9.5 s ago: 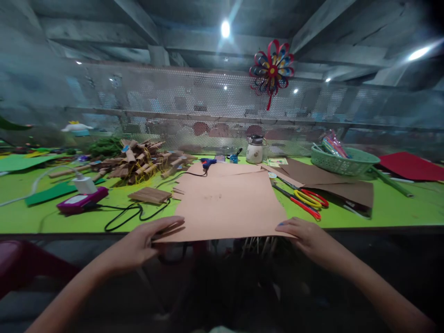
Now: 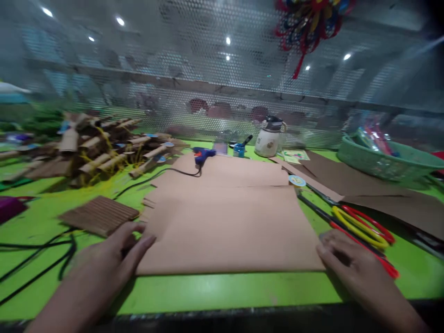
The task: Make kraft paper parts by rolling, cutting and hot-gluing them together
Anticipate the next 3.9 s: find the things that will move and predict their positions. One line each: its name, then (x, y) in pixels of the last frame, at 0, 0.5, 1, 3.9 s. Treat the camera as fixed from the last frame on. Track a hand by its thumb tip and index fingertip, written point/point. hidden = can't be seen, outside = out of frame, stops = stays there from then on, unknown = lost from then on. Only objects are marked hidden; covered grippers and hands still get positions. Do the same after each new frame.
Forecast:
large kraft paper sheet: (228, 227) (231, 230) (227, 229) (230, 236)

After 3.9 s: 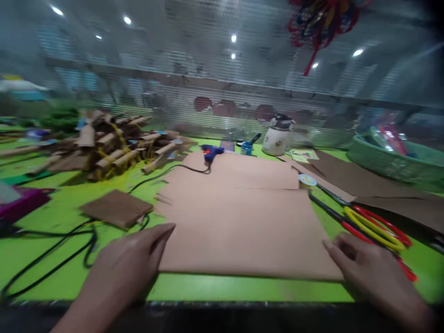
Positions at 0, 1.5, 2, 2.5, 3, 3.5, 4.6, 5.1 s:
large kraft paper sheet: (241, 231) (233, 217) (241, 221) (243, 230) (245, 226) (242, 227) (244, 230) (245, 235)
right hand: (324, 243)/(338, 259) (331, 239)/(329, 242) (333, 242)/(331, 241) (284, 299)/(267, 268) outside/(244, 287) outside/(273, 272) outside/(342, 280) (342, 326)/(345, 279)

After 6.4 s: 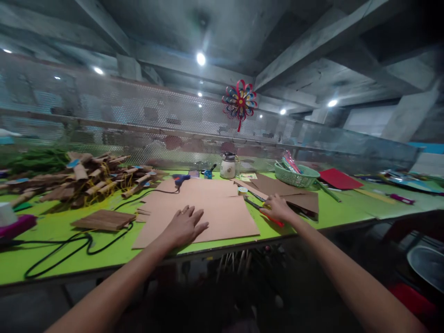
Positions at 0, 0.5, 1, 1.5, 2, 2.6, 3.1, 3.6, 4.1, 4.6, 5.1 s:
red-handled cutting blade: (264, 212) (271, 214) (262, 207) (268, 211) (277, 228) (277, 229) (279, 237) (281, 239) (276, 240) (273, 246) (261, 242)
left hand: (206, 223)/(203, 212) (207, 224)/(204, 214) (206, 223)/(203, 214) (206, 222)/(202, 213) (206, 223)/(206, 216) (217, 227)/(219, 226) (243, 231)/(247, 227) (242, 231)/(246, 226) stops
right hand: (262, 207)/(266, 208) (266, 208)/(268, 206) (265, 210)/(264, 207) (266, 217)/(267, 215) (280, 234)/(276, 230) (277, 236)/(274, 233) (281, 243)/(276, 239) (282, 246)/(273, 238) (276, 247)/(268, 239) (276, 253)/(269, 245) (263, 248)/(261, 245)

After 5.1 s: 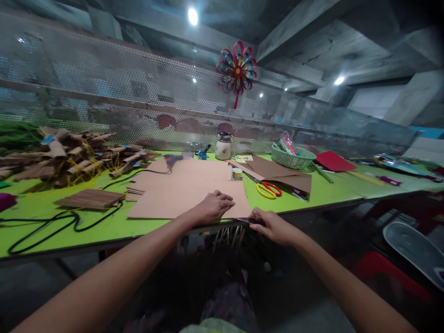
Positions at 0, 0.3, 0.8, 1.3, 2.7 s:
red-handled cutting blade: (251, 221) (251, 223) (248, 222) (256, 222) (263, 224)
left hand: (232, 208)/(237, 206) (232, 207)/(236, 206) (232, 207)/(235, 206) (232, 210)/(231, 215) (217, 209)/(223, 207)
right hand: (252, 226)/(251, 223) (253, 229)/(251, 226) (248, 228)/(247, 226) (257, 229)/(255, 225) (268, 231)/(264, 225)

